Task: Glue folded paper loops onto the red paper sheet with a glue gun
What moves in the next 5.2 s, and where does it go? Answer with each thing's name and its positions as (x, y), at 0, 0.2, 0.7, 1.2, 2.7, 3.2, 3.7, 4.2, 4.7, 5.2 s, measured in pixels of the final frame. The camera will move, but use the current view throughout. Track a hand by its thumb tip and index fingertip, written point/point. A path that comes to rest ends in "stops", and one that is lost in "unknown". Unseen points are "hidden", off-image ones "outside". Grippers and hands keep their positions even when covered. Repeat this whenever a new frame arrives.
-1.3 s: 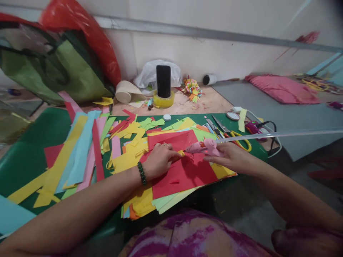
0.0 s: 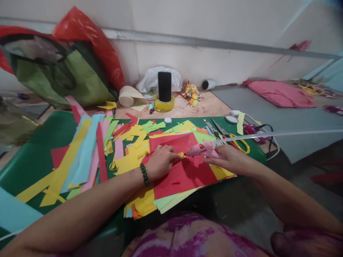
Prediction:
pink hot glue gun: (204, 150) (203, 149) (219, 126) (210, 127) (212, 129) stops
yellow paper loop: (181, 155) (182, 155) (181, 149) (178, 156) (185, 160) (185, 162) (186, 166) stops
left hand: (177, 159)/(183, 160) (178, 158)/(182, 160) (176, 151)/(180, 144) (175, 156)/(174, 160) (181, 160)/(179, 167) (179, 162)/(178, 170) (181, 165)/(178, 173) (181, 166)/(178, 175) (181, 165)/(179, 174) (183, 169)/(185, 171)
right hand: (201, 158)/(221, 160) (201, 159)/(220, 161) (212, 130)/(217, 142) (213, 139)/(220, 150) (184, 161)/(191, 162) (183, 162)/(191, 157) (183, 163)/(191, 158) (184, 163)/(193, 157) (184, 163)/(188, 154) (186, 163)/(190, 156)

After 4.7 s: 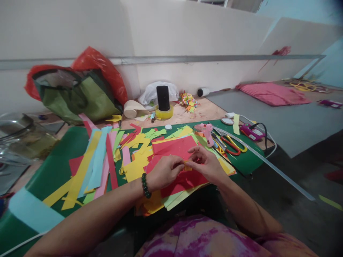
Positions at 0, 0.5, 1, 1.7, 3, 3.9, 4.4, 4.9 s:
yellow paper loop: (187, 166) (188, 165) (188, 168) (187, 165) (186, 164) (187, 165) (188, 163) (178, 155)
left hand: (183, 165)/(181, 173) (185, 167)/(187, 170) (184, 167)/(185, 169) (187, 163)/(184, 166) (188, 161)/(184, 163) (187, 163)/(184, 164) (188, 161)/(184, 164) (146, 144)/(142, 146)
right hand: (185, 162)/(188, 154) (186, 162)/(189, 156) (186, 160)/(188, 154) (187, 162)/(189, 153) (187, 160)/(193, 152) (187, 160)/(192, 155) (188, 160)/(190, 152) (180, 155)/(181, 146)

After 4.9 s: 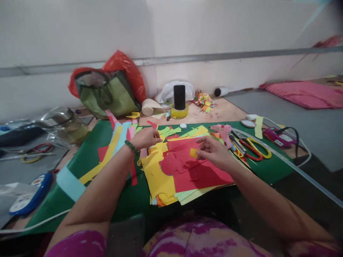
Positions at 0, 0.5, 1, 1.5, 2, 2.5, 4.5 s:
pink hot glue gun: (223, 132) (223, 132) (223, 132) (223, 132) (223, 132) (223, 132) (219, 151)
yellow paper loop: (193, 153) (187, 151) (187, 151) (187, 151) (186, 151) (187, 148) (189, 158)
short yellow paper strip: hidden (160, 137) (179, 140) (178, 139) (173, 144) hidden hidden
left hand: (162, 140)/(158, 142) (160, 143)/(155, 145) (184, 140)/(176, 144) (182, 137)/(174, 142) (178, 144)/(175, 145) (182, 148)/(183, 148) (187, 156)/(185, 159)
right hand: (196, 153)/(197, 144) (196, 146)/(196, 142) (196, 152)/(187, 150) (209, 152)/(205, 152) (185, 149)/(194, 160) (188, 152)/(190, 155) (214, 161)/(230, 168)

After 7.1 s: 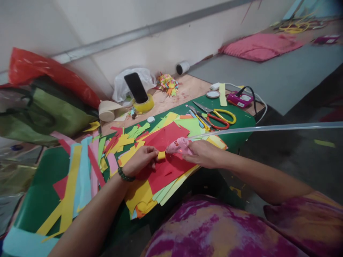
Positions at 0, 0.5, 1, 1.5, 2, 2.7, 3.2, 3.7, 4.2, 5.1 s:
pink hot glue gun: (180, 146) (182, 140) (188, 101) (185, 110) (185, 113) (185, 113) (185, 113) (185, 113) (185, 113) hidden
yellow paper loop: (161, 156) (160, 155) (146, 139) (148, 140) (160, 149) (161, 151) (127, 145) hidden hidden hidden
short yellow paper strip: hidden hidden hidden hidden hidden hidden (133, 153) (133, 153) (137, 147) (155, 156)
left hand: (162, 153)/(158, 158) (162, 151)/(157, 157) (142, 139)/(143, 140) (142, 141)/(146, 142) (152, 149)/(157, 149) (156, 151)/(159, 146) (125, 144)/(126, 144) (116, 153)/(119, 153) (144, 148)/(138, 150) (154, 151)/(155, 155)
right hand: (182, 155)/(190, 159) (186, 149)/(197, 152) (184, 109)/(192, 115) (186, 118)/(194, 123) (160, 155)/(162, 146) (158, 150)/(165, 153) (160, 149)/(164, 150) (159, 166)/(162, 167) (157, 170)/(171, 170) unknown

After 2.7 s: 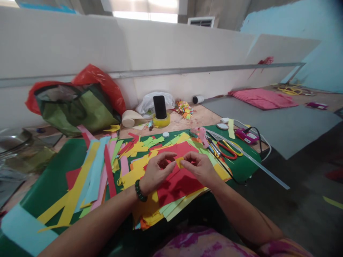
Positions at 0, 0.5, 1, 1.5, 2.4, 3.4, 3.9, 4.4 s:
pink hot glue gun: (201, 135) (201, 135) (201, 135) (201, 135) hidden (192, 158) (190, 159) (189, 157)
yellow paper loop: (180, 163) (150, 150) hidden hidden hidden hidden hidden hidden
short yellow paper strip: hidden (151, 159) (151, 159) (153, 155) (172, 166) (172, 168) stops
left hand: (176, 162)/(177, 158) (150, 148)/(150, 149) (132, 156)/(133, 156) (157, 157)/(150, 158) (169, 162)/(168, 167) (171, 168)/(174, 170) stops
right hand: (179, 160)/(182, 165) (179, 160)/(180, 163) (173, 177)/(174, 180) (171, 180)/(182, 184) unknown

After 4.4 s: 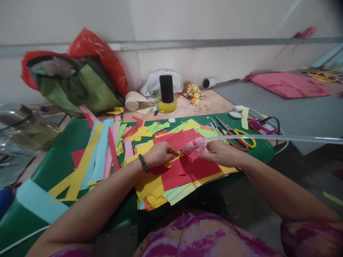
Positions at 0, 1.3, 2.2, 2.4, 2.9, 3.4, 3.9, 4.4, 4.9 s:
pink hot glue gun: (197, 146) hidden (210, 122) stops
short yellow paper strip: (177, 156) (177, 156) (160, 147) (160, 147) (173, 152) (187, 151) (187, 152) (188, 154) (190, 150)
short yellow paper strip: hidden hidden (165, 131) (165, 133) (161, 131) (163, 132) (168, 136) (169, 138) (171, 153)
left hand: (174, 156)/(178, 157) (173, 156)/(178, 155) (168, 133)/(161, 135) (169, 133)/(163, 135) (165, 131)/(158, 132) (168, 132)/(160, 133) (172, 137)/(164, 137) (171, 139)/(165, 138) (170, 150)/(170, 144)

